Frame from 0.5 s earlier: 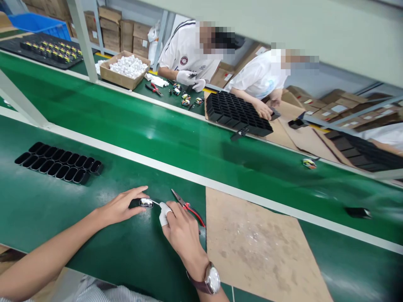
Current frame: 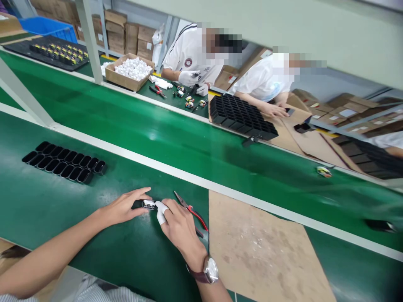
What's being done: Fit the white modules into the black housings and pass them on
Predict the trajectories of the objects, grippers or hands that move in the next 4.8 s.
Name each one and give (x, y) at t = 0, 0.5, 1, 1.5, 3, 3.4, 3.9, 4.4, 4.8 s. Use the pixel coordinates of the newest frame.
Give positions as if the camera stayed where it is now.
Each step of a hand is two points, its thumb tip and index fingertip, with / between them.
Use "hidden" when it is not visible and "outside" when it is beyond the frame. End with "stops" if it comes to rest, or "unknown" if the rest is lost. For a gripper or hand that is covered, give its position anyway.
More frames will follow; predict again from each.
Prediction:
metal tweezers: (163, 209) (165, 210) (172, 213) (187, 226) (168, 215) (162, 217) (159, 215) stops
left hand: (146, 210)/(152, 188) (146, 210)/(152, 188) (146, 210)/(152, 189) (144, 210)/(152, 190) (146, 211)/(153, 192) (147, 216)/(153, 191) stops
right hand: (164, 210)/(158, 211) (168, 212)/(161, 209) (177, 216)/(172, 209) (148, 212)/(145, 204) (176, 222)/(168, 210) (168, 224)/(162, 212) (165, 221)/(158, 212) (165, 222)/(158, 212) (164, 223)/(156, 208)

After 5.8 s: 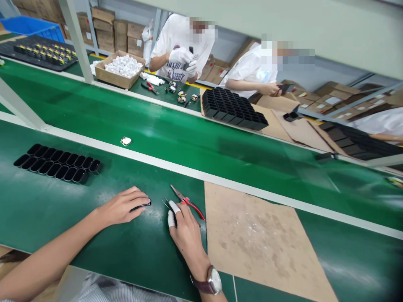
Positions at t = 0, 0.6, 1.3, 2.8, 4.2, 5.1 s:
black housing with white module: (144, 203) (161, 201) (142, 133) (210, 157) stops
white module: (126, 141) (126, 141) (126, 141) (126, 141) (155, 200) (152, 204)
black housing: (96, 166) (96, 166) hidden (92, 169) (139, 188) (140, 200)
left hand: (143, 209)/(151, 204) (142, 190)/(138, 193) (133, 134)/(132, 125) (102, 172)/(100, 162) (140, 198)/(145, 174) (146, 209)/(150, 191)
right hand: (174, 213)/(170, 202) (163, 209)/(158, 200) (147, 231)/(142, 227) (155, 211)/(159, 199) (160, 205)/(159, 190) (156, 212)/(158, 197)

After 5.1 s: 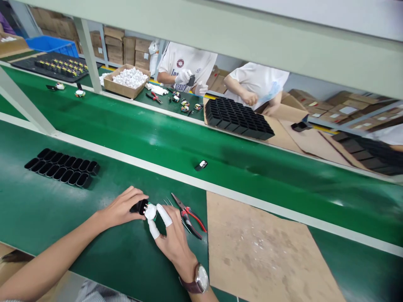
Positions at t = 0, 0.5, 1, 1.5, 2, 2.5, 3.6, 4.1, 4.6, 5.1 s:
metal tweezers: (177, 212) (177, 212) (177, 212) (177, 212) (175, 210) (171, 216) (159, 215) (167, 218) (178, 222) (178, 223)
white module: (150, 211) (147, 209) (146, 207) (144, 204) (149, 204) (145, 205) (146, 210) (145, 210) (145, 205) (147, 207)
left hand: (145, 216)/(150, 198) (145, 217)/(151, 199) (146, 216)/(151, 200) (145, 213)/(152, 197) (143, 210)/(151, 208) (143, 212)/(149, 191) (146, 221)/(153, 203) (143, 215)/(152, 206) (142, 214)/(151, 200) (143, 214)/(149, 206)
right hand: (155, 219)/(157, 204) (153, 217)/(151, 200) (151, 216)/(150, 199) (147, 218)/(145, 207) (177, 224)/(171, 213) (178, 225)/(168, 215) (165, 224)/(156, 223) (172, 227)/(165, 225) (153, 222)/(147, 208) (154, 221)/(149, 208)

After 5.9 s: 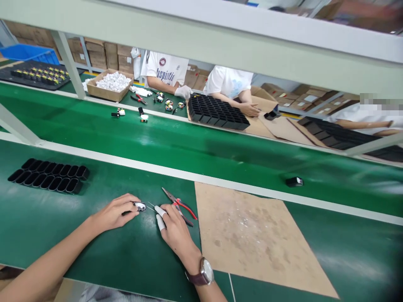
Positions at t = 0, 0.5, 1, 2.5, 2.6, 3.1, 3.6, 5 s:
metal tweezers: (159, 211) (152, 211) (152, 211) (163, 218) (163, 218) (163, 218) (167, 204) (170, 207)
white module: (140, 206) (155, 208) (154, 205) (155, 138) (211, 155) stops
black housing: (137, 207) (149, 211) (147, 208) (154, 141) (208, 156) stops
left hand: (137, 213)/(137, 215) (142, 210)/(144, 201) (142, 210)/(149, 203) (133, 147)/(126, 136) (137, 155)/(132, 144) (144, 195)/(147, 193) (143, 197)/(146, 196) (142, 198)/(146, 198)
right hand: (164, 216)/(155, 207) (165, 220)/(155, 214) (163, 217)/(155, 220) (131, 242)/(134, 234) (134, 241)/(132, 234) (159, 226)/(156, 227) (176, 210)/(170, 211) (167, 218)/(154, 216)

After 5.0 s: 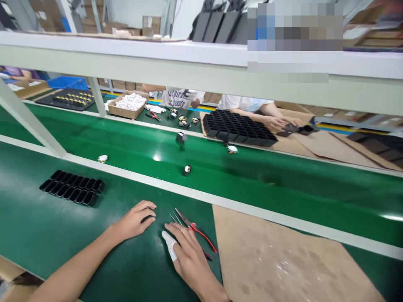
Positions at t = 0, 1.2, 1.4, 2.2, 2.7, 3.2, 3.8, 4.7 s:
white module: (103, 158) (148, 220) (147, 221) (147, 222) (149, 222) (151, 222) (157, 226) (147, 226)
black housing: (98, 185) (98, 185) (98, 185) (99, 183) (135, 211) (137, 211) (139, 223) (141, 224)
left hand: (152, 218)/(156, 218) (148, 228)/(156, 207) (116, 194)/(114, 189) (104, 186)/(99, 190) (145, 217)/(137, 213) (135, 219)/(143, 198) (143, 238)/(149, 216) (146, 231)/(151, 216)
right hand: (179, 244)/(164, 240) (164, 243)/(157, 244) (162, 239)/(155, 231) (149, 230)/(149, 210) (151, 232)/(152, 208) (157, 228)/(155, 213) (162, 233)/(160, 217) (154, 234)/(152, 214)

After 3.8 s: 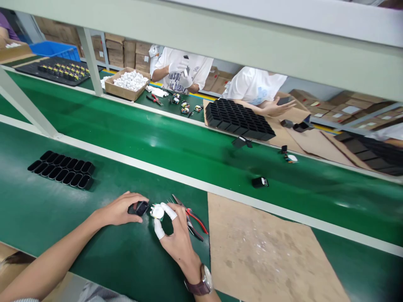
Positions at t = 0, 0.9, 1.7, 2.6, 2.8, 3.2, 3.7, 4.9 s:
metal tweezers: (180, 215) (180, 215) (180, 215) (180, 215) (180, 215) (180, 215) (180, 215) (167, 220)
white module: (157, 211) (149, 211) (147, 210) (147, 210) (146, 209) (146, 208) (144, 210) (148, 214)
black housing: (139, 208) (140, 209) (140, 209) (140, 210) (139, 209) (138, 210) (137, 212) (141, 217)
left hand: (142, 222)/(149, 201) (145, 216)/(150, 201) (146, 216)/(150, 202) (145, 216)/(150, 204) (145, 217)/(150, 203) (145, 218)/(152, 204) (145, 219)/(150, 211) (144, 224)/(154, 204)
right hand: (161, 218)/(161, 203) (154, 219)/(153, 200) (152, 216)/(149, 200) (152, 217)/(148, 201) (153, 218)/(149, 203) (150, 221)/(144, 211) (153, 220)/(144, 208) (175, 230)/(165, 221)

